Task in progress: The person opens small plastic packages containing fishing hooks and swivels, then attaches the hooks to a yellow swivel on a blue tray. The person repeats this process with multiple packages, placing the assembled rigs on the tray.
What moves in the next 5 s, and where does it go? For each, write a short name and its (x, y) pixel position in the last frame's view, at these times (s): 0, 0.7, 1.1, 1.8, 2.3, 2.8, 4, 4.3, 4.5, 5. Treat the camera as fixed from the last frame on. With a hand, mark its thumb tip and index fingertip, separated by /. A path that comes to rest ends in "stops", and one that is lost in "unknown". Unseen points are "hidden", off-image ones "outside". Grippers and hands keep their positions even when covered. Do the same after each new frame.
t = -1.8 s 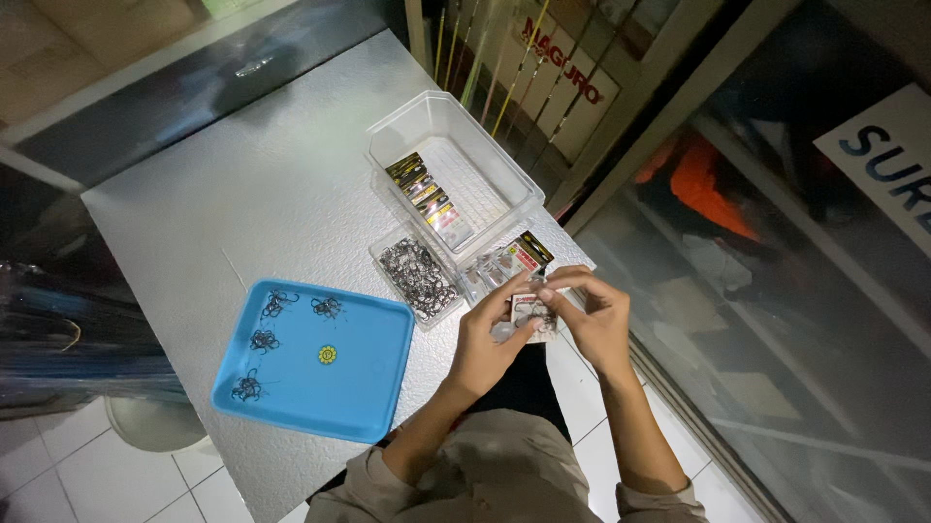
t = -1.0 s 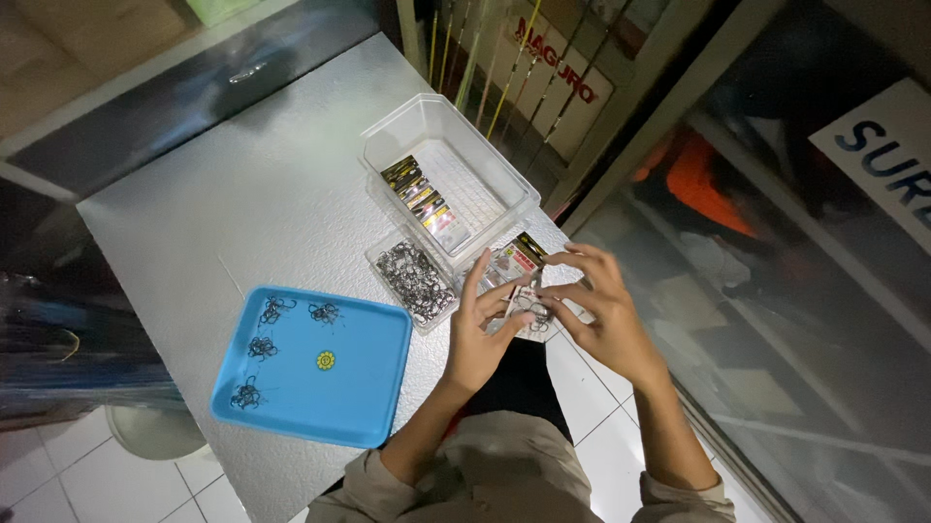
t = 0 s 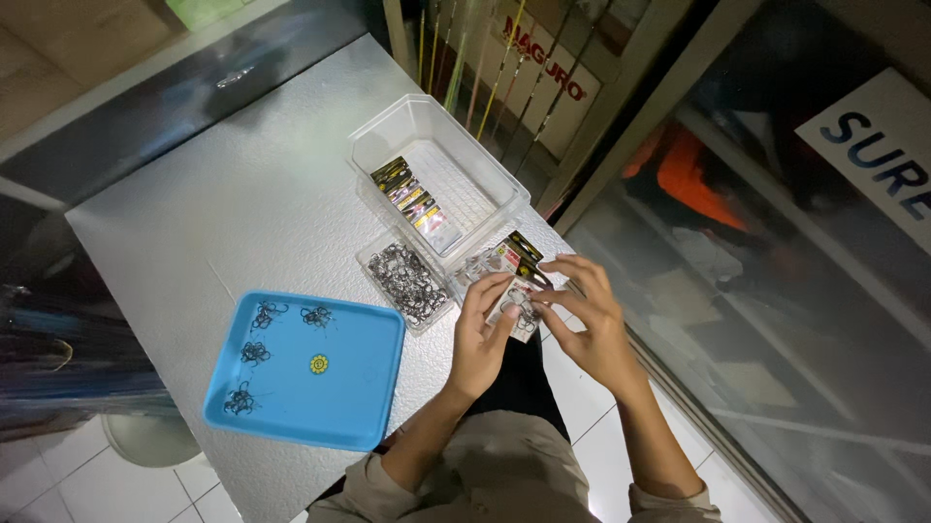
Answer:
hook packet with black and yellow header: (521, 302) (530, 305) (529, 299) (540, 305) (544, 304) (539, 305) (499, 319) (421, 338) (378, 360) (347, 381)
left hand: (514, 307)/(501, 274) (518, 318)/(517, 278) (521, 318)/(511, 271) (531, 319)/(526, 270) (533, 324)/(531, 274) (529, 314)/(518, 272) (489, 327)/(485, 326) (411, 363)/(404, 355) (374, 377)/(338, 356) (337, 384)/(329, 380)
right hand: (533, 303)/(529, 297) (526, 321)/(521, 306) (537, 309)/(538, 295) (545, 312)/(538, 295) (531, 318)/(537, 300) (547, 301)/(561, 274) (505, 328)/(499, 317) (432, 344)/(437, 316) (394, 364)/(410, 321) (344, 392)/(351, 341)

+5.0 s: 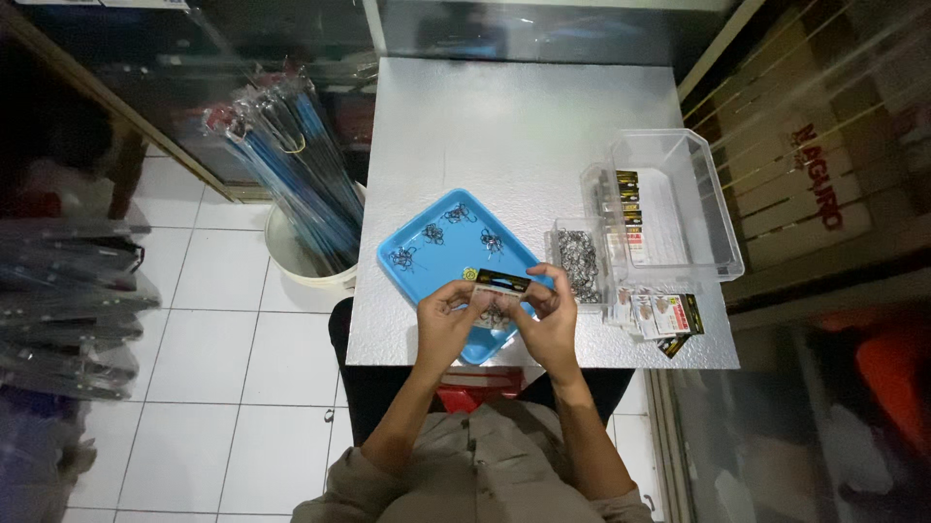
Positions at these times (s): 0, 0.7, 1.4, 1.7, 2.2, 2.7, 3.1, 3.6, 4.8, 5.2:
hook packet with black and yellow header: (498, 298) (503, 295) (514, 292) (521, 299) (636, 274) (641, 242) (620, 244) (614, 235) (626, 223) (626, 223)
left hand: (488, 295)/(482, 287) (497, 290)/(494, 285) (503, 280)/(506, 277) (518, 288)/(528, 285) (577, 273)/(592, 273) (623, 275)/(631, 251) (618, 272)/(627, 248) (616, 275)/(628, 250) (616, 312)/(627, 271) (577, 326)/(585, 292)
right hand: (492, 303)/(524, 272) (505, 297)/(530, 269) (526, 296)/(544, 271) (530, 305)/(536, 264) (652, 266)/(659, 257) (650, 229)/(646, 218) (632, 256)/(638, 204) (621, 240)/(629, 214) (638, 320)/(651, 312) (673, 309)/(670, 312)

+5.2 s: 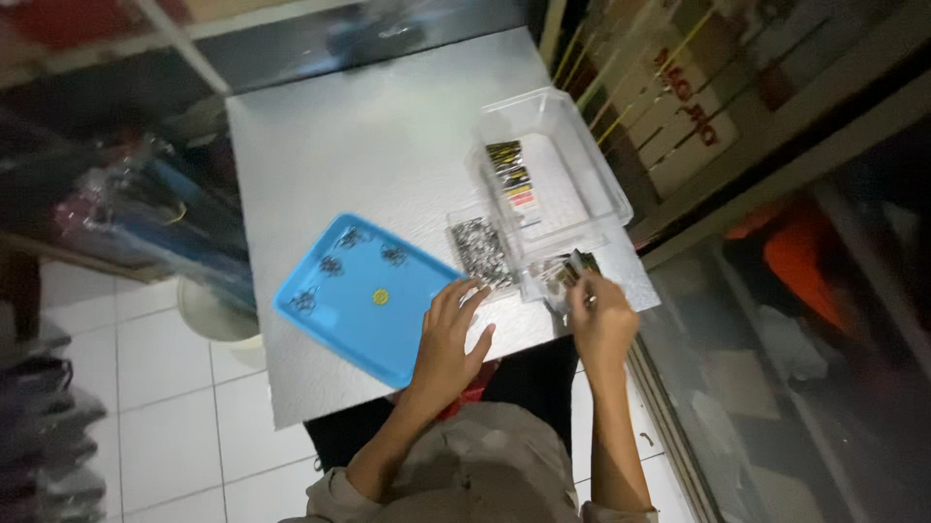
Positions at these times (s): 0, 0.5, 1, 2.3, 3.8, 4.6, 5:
hook packet with white card and black header: (576, 276) (391, 341) (363, 349) (386, 323) (369, 324) (375, 302) (395, 320)
left hand: (492, 326)/(490, 289) (400, 346)/(394, 325) (367, 354)/(365, 330) (370, 340)/(381, 313) (342, 315)/(362, 313) (360, 317)/(360, 297) (393, 358)/(352, 302)
right hand: (585, 280)/(582, 283) (411, 314)/(415, 302) (375, 338)/(375, 326) (382, 337)/(384, 328) (403, 326)/(383, 334) (391, 322)/(402, 322) (399, 333)/(417, 294)

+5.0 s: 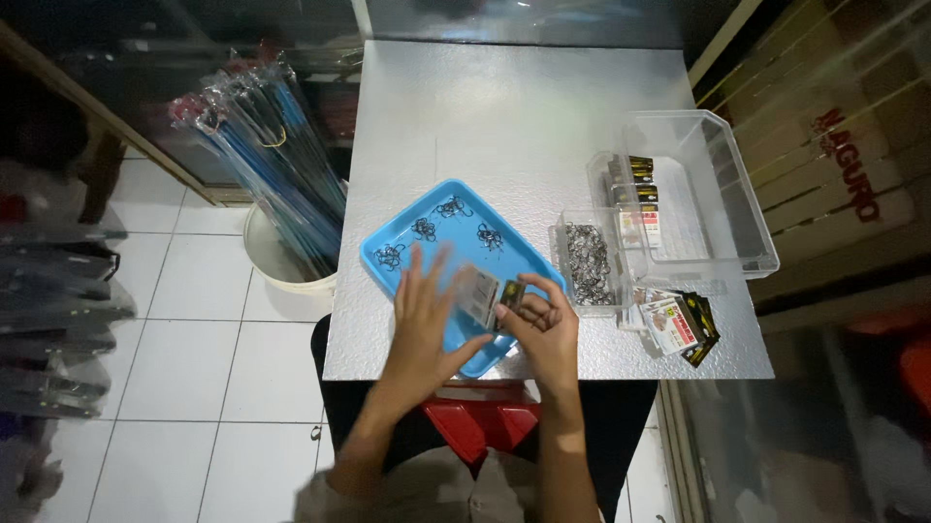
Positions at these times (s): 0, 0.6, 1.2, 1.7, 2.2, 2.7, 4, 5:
hook packet with white card and black header: (487, 298) (490, 323) (501, 327) (485, 313) (480, 300) (480, 299) (486, 345) (493, 363)
left hand: (493, 333)/(470, 262) (490, 351)/(500, 298) (506, 351)/(514, 300) (494, 335)/(496, 289) (488, 319)/(486, 279) (487, 318)/(486, 278) (493, 383)/(506, 317) (504, 393)/(505, 348)
right hand: (493, 312)/(518, 277) (500, 335)/(513, 292) (512, 323)/(528, 282) (517, 313)/(516, 302) (488, 318)/(487, 300) (487, 317)/(489, 303) (542, 337)/(502, 340) (532, 346)/(491, 357)

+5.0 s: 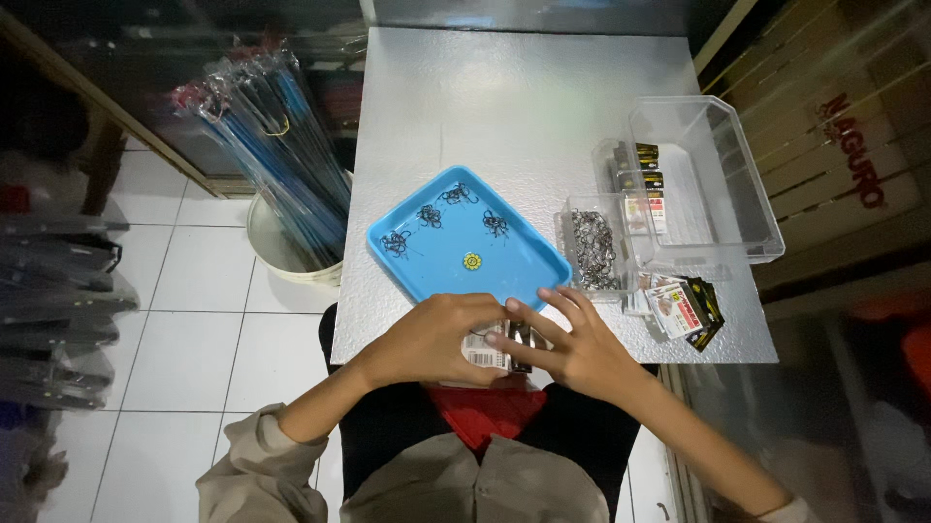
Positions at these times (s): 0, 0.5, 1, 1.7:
hook packet with white card and black header: (496, 347) (492, 360) (478, 376) (461, 329)
left hand: (507, 376)/(507, 333) (505, 398)/(512, 345) (481, 411)/(498, 365) (471, 361)/(472, 316)
right hand: (534, 331)/(494, 342) (517, 361)/(500, 360) (496, 383)/(484, 377) (483, 340)/(471, 331)

